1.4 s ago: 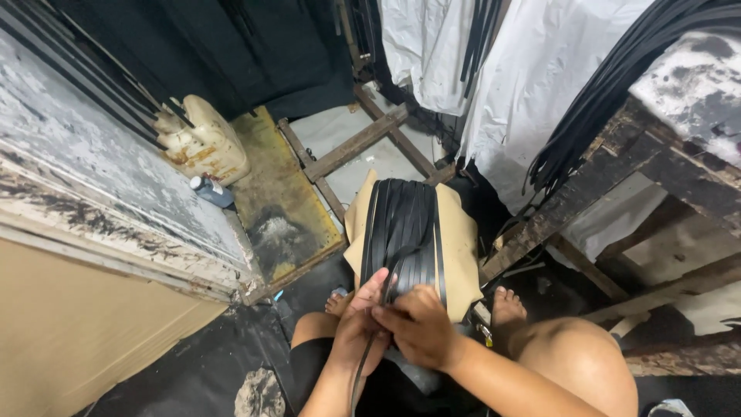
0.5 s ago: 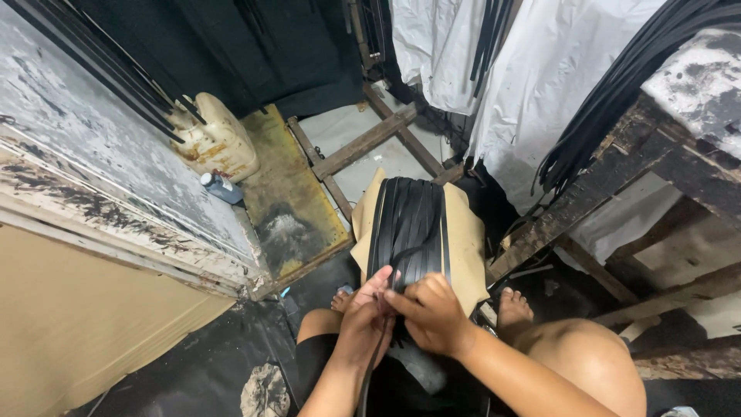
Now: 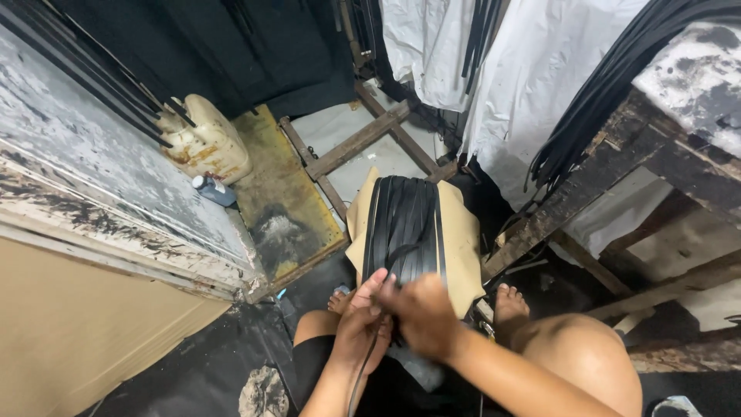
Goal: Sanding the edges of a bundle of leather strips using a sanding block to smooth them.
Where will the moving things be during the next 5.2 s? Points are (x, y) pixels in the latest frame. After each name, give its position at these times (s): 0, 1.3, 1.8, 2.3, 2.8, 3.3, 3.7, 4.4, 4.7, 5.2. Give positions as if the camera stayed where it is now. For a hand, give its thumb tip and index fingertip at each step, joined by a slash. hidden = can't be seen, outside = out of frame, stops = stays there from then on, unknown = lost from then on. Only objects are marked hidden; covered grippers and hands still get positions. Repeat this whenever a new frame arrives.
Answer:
small reddish-brown sanding block: (383, 294) (411, 244) (431, 248) (428, 250) (388, 271) (396, 266) (371, 312) (374, 303) (373, 307) (403, 252)
black leather strip: (379, 324) (395, 302) (426, 293) (424, 309) (387, 310) (384, 310) (384, 311) (384, 319) (377, 323) (392, 305)
left hand: (378, 304)/(384, 273) (388, 313)/(392, 284) (412, 317)/(417, 305) (422, 319)/(424, 276) (385, 302)/(392, 257) (382, 304)/(389, 258) (384, 305)/(389, 262) (380, 296)/(382, 263) (377, 300)/(385, 265) (384, 313)/(393, 274)
right hand: (397, 301)/(383, 289) (411, 260)/(407, 246) (451, 253)/(440, 250) (448, 256)/(430, 244) (415, 291)/(395, 279) (414, 277)/(388, 275) (410, 320)/(380, 312) (405, 296)/(383, 292) (388, 292)/(408, 311) (418, 270)/(408, 249)

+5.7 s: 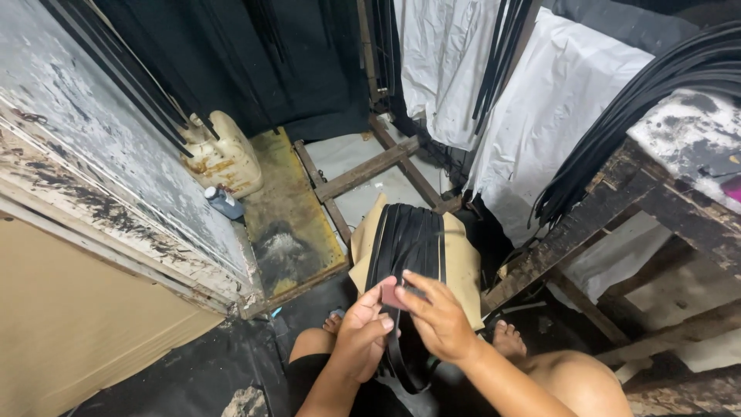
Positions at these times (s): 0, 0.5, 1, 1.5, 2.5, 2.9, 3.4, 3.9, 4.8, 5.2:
small reddish-brown sanding block: (393, 297) (376, 322) (404, 281) (388, 308) (417, 269) (392, 302) (403, 281) (406, 282) (380, 322) (382, 311)
black leather strip: (393, 327) (381, 337) (387, 324) (383, 334) (395, 320) (396, 335) (382, 328) (396, 323) (381, 336) (389, 333)
left hand: (392, 319)/(390, 280) (386, 315)/(393, 279) (384, 326)/(397, 286) (384, 319)/(390, 282) (387, 334)/(400, 296) (394, 320)/(394, 291) (381, 324)/(392, 284) (389, 327)/(399, 299) (382, 332)/(389, 293) (382, 310)/(391, 293)
right hand: (414, 302)/(401, 287) (410, 319)/(389, 310) (423, 295)/(408, 280) (408, 310)/(395, 296) (433, 286)/(421, 267) (415, 311)/(401, 298) (416, 297)/(405, 286) (425, 294)/(412, 277) (395, 310)/(400, 319) (407, 316)/(391, 308)

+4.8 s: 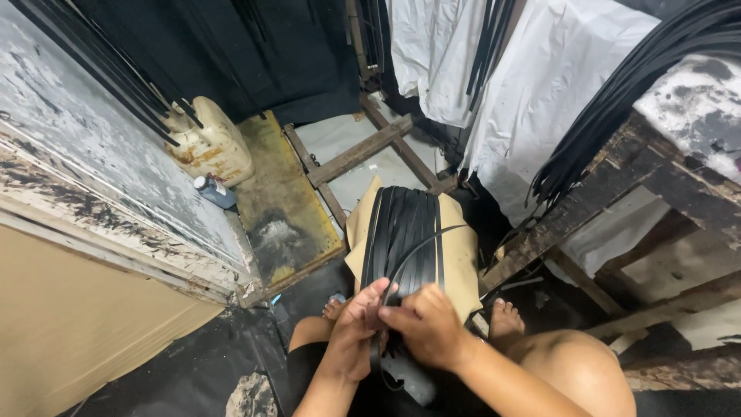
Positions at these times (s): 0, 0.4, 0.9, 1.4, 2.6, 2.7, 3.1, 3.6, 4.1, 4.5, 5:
small reddish-brown sanding block: (374, 316) (376, 304) (399, 272) (386, 286) (374, 315) (392, 279) (396, 272) (395, 273) (373, 314) (394, 277) (376, 313)
black leather strip: (377, 328) (385, 325) (385, 313) (388, 321) (383, 314) (383, 313) (385, 312) (394, 319) (381, 324) (387, 316) (383, 327)
left hand: (378, 325)/(384, 284) (377, 302)/(386, 284) (378, 324)/(388, 280) (380, 312)/(388, 298) (385, 309)/(388, 283) (384, 315)/(390, 281) (380, 319)/(390, 280) (384, 306)/(391, 291) (385, 310)/(390, 277) (383, 320)/(393, 280) (380, 329)/(391, 287)
right hand: (389, 303)/(395, 312) (402, 308)/(385, 302) (408, 284)/(410, 286) (409, 291)/(391, 282) (387, 308)/(409, 317) (413, 286)/(407, 281) (404, 279)/(413, 300) (418, 284)/(401, 269) (388, 303)/(410, 317) (413, 285)/(409, 280) (388, 299)/(406, 314)

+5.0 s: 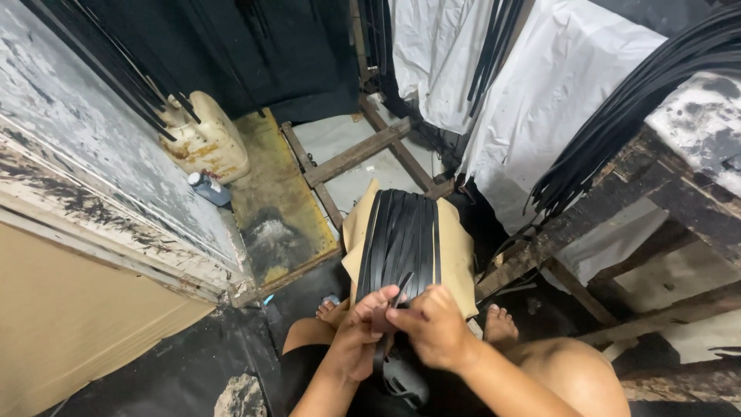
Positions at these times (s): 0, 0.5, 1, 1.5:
small reddish-brown sanding block: (381, 319) (420, 257) (454, 246) (468, 243)
black leather strip: (384, 332) (393, 323) (389, 322) (423, 324)
left hand: (382, 334)/(393, 292) (388, 336)/(401, 294) (384, 321)/(396, 275) (419, 314)/(427, 271)
right hand: (394, 304)/(411, 321) (434, 275)/(418, 273) (452, 255)/(455, 237) (445, 273)/(454, 237)

